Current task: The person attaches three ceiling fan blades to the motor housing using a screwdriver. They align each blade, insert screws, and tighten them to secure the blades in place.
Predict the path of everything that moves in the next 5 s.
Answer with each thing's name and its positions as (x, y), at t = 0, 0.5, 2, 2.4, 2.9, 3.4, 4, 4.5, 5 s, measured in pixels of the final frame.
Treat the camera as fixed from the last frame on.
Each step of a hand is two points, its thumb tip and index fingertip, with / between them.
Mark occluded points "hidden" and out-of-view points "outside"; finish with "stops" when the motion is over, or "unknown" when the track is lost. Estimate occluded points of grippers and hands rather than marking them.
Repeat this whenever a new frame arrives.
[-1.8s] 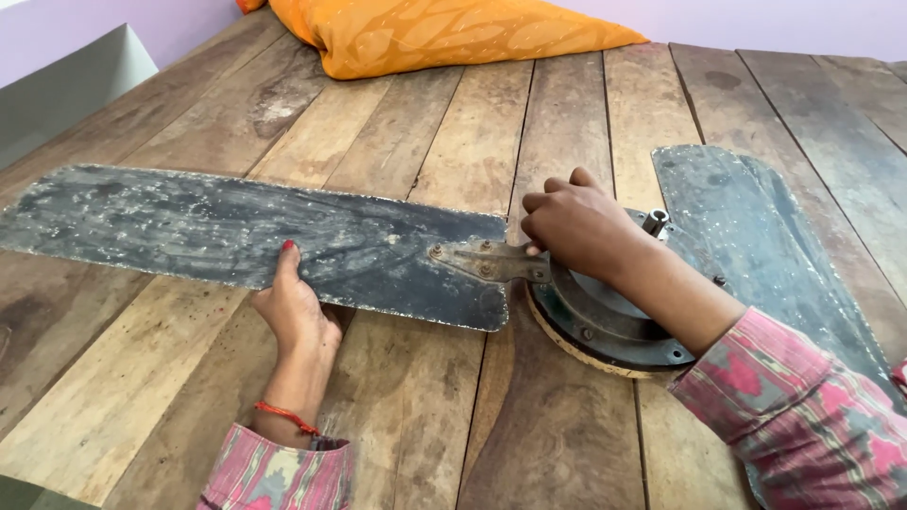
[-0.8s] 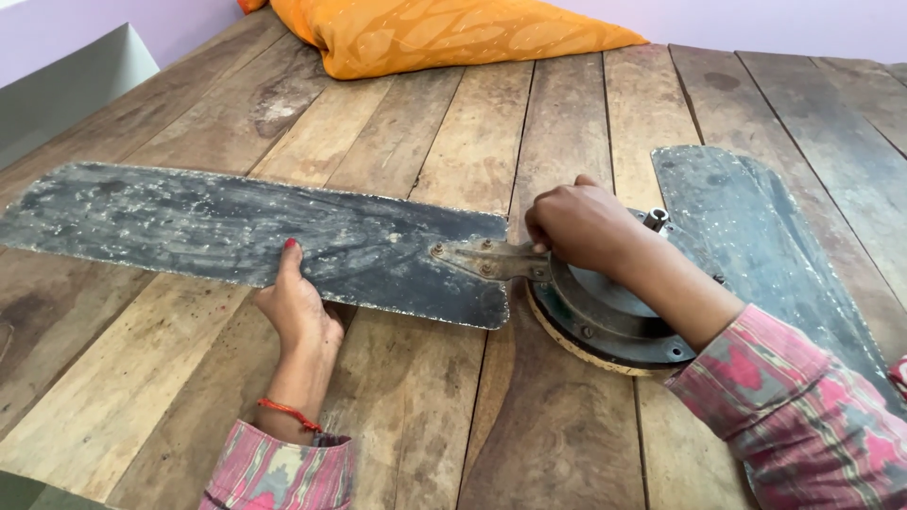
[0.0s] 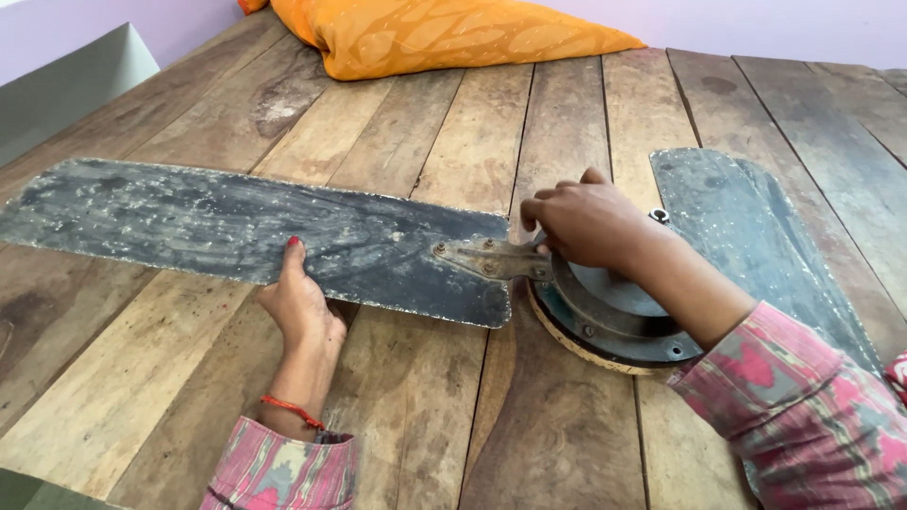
small metal screw: hidden hidden (551, 259) (542, 269) (537, 270) hidden hidden (538, 272) hidden
right hand: (530, 254)/(526, 229) (551, 237)/(544, 243) (566, 261)/(551, 254) (552, 266)/(546, 261) (551, 265)/(542, 266) (533, 265)/(544, 263) (542, 265)/(538, 264) (535, 270)/(531, 258) (532, 271)/(538, 263)

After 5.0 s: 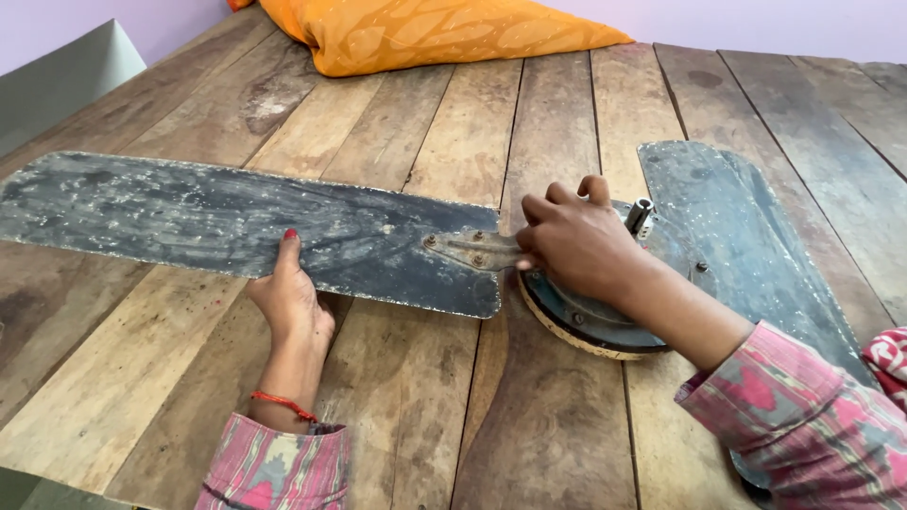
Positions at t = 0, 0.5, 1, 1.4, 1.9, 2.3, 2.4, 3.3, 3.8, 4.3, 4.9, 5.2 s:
worn dark fan blade: (251, 225) (250, 225) (248, 227) (249, 224) (260, 231) (288, 240) (272, 257) (301, 248) stops
worn dark fan blade: (755, 262) (755, 262) (755, 262) (755, 262) (755, 262) (755, 262) (755, 262) (740, 312) (775, 248) (834, 147) (844, 112) (799, 114)
round fan motor housing: (614, 278) (614, 278) (614, 278) (614, 278) (614, 278) (602, 277) (594, 277) (585, 276) (585, 276) (600, 268) (608, 270) (614, 274)
blue-handled screwdriver: hidden hidden hidden hidden hidden hidden hidden hidden (531, 161) (611, 140) (633, 148) (642, 153)
left hand: (292, 234)/(282, 226) (291, 233)/(289, 229) (290, 234)/(287, 227) (290, 232)/(291, 230) (295, 237)/(282, 229) (296, 253)/(301, 268) (278, 280)/(278, 298) (269, 267)/(252, 288) (541, 199)/(515, 208) (662, 218)/(620, 196) (648, 206)/(619, 209) (649, 215)/(624, 211)
right hand: (522, 264)/(528, 257) (526, 263)/(545, 255) (519, 264)/(531, 248) (517, 258)/(538, 247) (517, 263)/(541, 241) (675, 281)/(688, 250) (727, 279)/(746, 255) (755, 313)/(801, 285) (824, 223)/(836, 220) (894, 144)/(882, 145) (880, 121)/(871, 125) (840, 113)/(833, 121)

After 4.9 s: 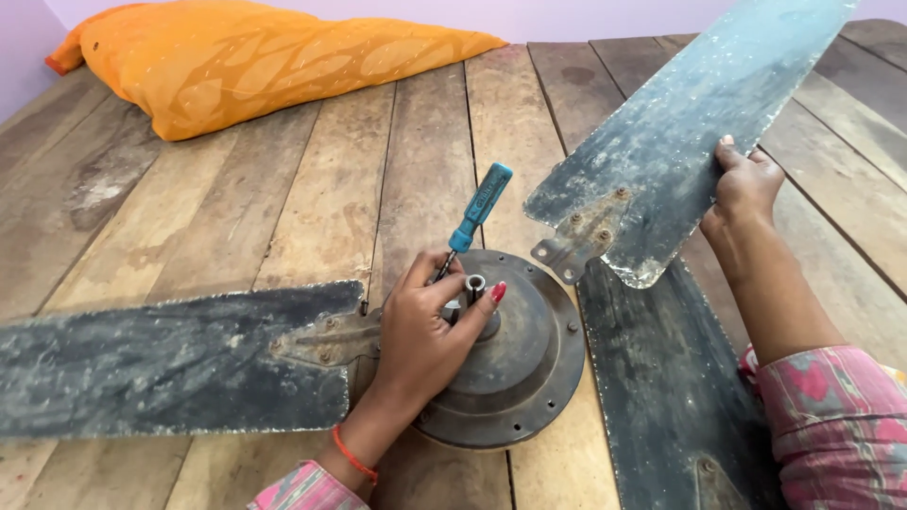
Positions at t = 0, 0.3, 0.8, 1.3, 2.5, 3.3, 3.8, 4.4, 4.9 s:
worn dark fan blade: (694, 130) (655, 135) (600, 184) (604, 182) (574, 203) stops
round fan motor housing: (485, 347) (489, 353) (487, 360) (489, 354) (468, 372) stops
blue-handled screwdriver: (469, 227) (479, 231) (478, 234) (472, 240) (280, 273) (307, 285) (313, 290) (348, 257) (453, 190)
small metal screw: hidden hidden hidden hidden hidden hidden outside (499, 485) (571, 439)
small metal screw: hidden hidden hidden hidden hidden hidden hidden (583, 380) (550, 329)
left hand: (495, 293)/(470, 294) (496, 304)/(475, 296) (495, 311)/(471, 301) (495, 321)/(468, 282) (296, 334)/(297, 311) (313, 344)/(319, 323) (317, 352)/(324, 332) (355, 328)/(357, 308) (472, 215)/(446, 230)
right hand: (727, 137)/(721, 139) (691, 131)/(686, 139) (634, 168)/(629, 176) (627, 186)/(665, 181) (312, 357)/(309, 320) outside/(377, 497) outside (583, 391)/(586, 366) (575, 331)/(574, 322)

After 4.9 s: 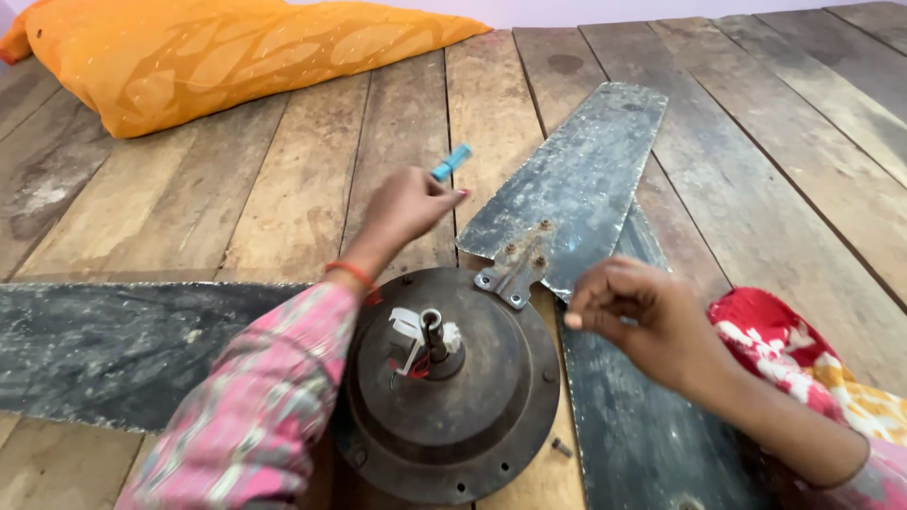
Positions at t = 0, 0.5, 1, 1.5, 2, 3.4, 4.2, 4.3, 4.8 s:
worn dark fan blade: (574, 181) (596, 159) (592, 156) (590, 155) stops
blue-handled screwdriver: (444, 170) (463, 175) (482, 181) (500, 186) (500, 184) hidden hidden hidden hidden
small metal screw: (547, 322) (513, 270) (498, 268) (491, 271) hidden hidden hidden hidden hidden
left hand: (465, 198)/(437, 213) (531, 191)/(494, 224) (534, 211)/(491, 213) (535, 212)/(483, 230) (523, 209)/(485, 220) (502, 222)/(483, 214) (502, 226)/(484, 228) (504, 228)/(484, 219) (494, 226)/(474, 224)
right hand: (574, 325)/(573, 315) (520, 272)/(514, 256) (511, 265)/(504, 253) (508, 274)/(494, 266) (511, 268)/(496, 265) (492, 272)/(500, 254) (475, 275)/(518, 256) (480, 264)/(507, 248) (483, 274)/(481, 262)

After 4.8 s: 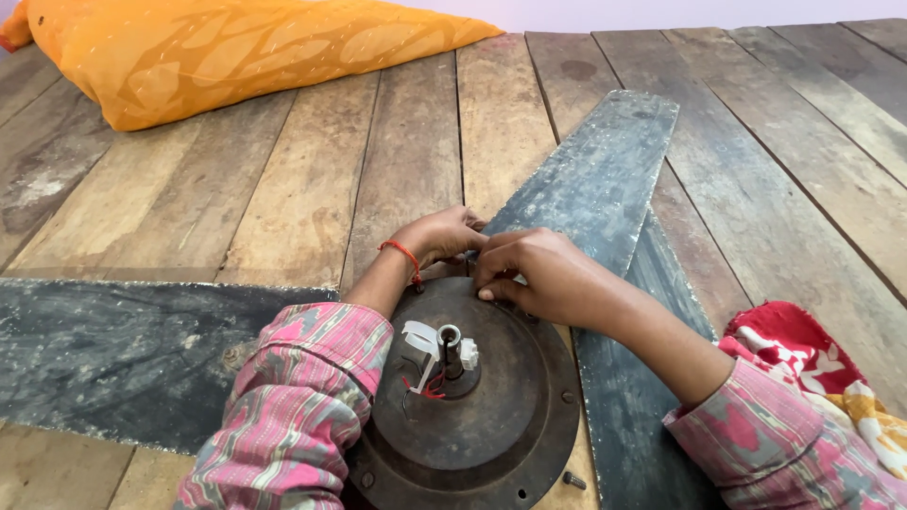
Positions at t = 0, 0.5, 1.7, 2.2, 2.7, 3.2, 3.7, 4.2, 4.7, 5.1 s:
left hand: (495, 246)/(475, 243) (504, 247)/(477, 222) (495, 249)/(473, 227) (498, 248)/(476, 231) (504, 249)/(490, 244) (508, 247)/(487, 246) (505, 247)/(481, 229) (505, 244)/(489, 245) (500, 246)/(480, 231) (506, 245)/(480, 229)
right hand: (485, 296)/(483, 284) (516, 259)/(495, 256) (491, 281)/(477, 274) (491, 296)/(487, 286) (508, 300)/(495, 291) (499, 296)/(495, 285) (506, 294)/(496, 286) (503, 295)/(499, 284) (499, 296)/(504, 287) (493, 294)/(493, 280)

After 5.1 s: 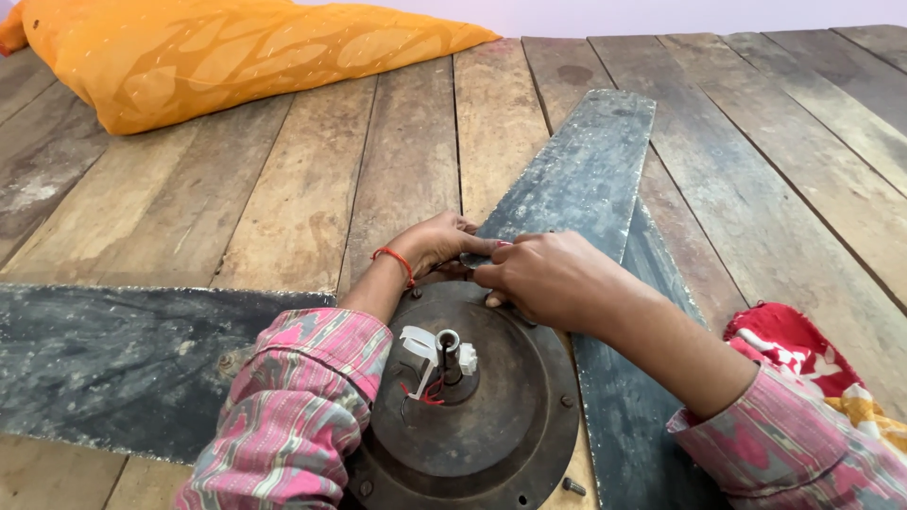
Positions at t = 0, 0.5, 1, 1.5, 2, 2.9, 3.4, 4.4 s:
left hand: (503, 249)/(477, 233) (503, 250)/(486, 251) (501, 247)/(484, 238) (504, 250)/(487, 243) (502, 248)/(485, 231) stops
right hand: (489, 298)/(490, 284) (486, 302)/(510, 281) (498, 294)/(486, 279) (493, 294)/(490, 274) (484, 293)/(504, 285) (498, 298)/(494, 288) (498, 295)/(493, 286) (574, 360)/(596, 351)

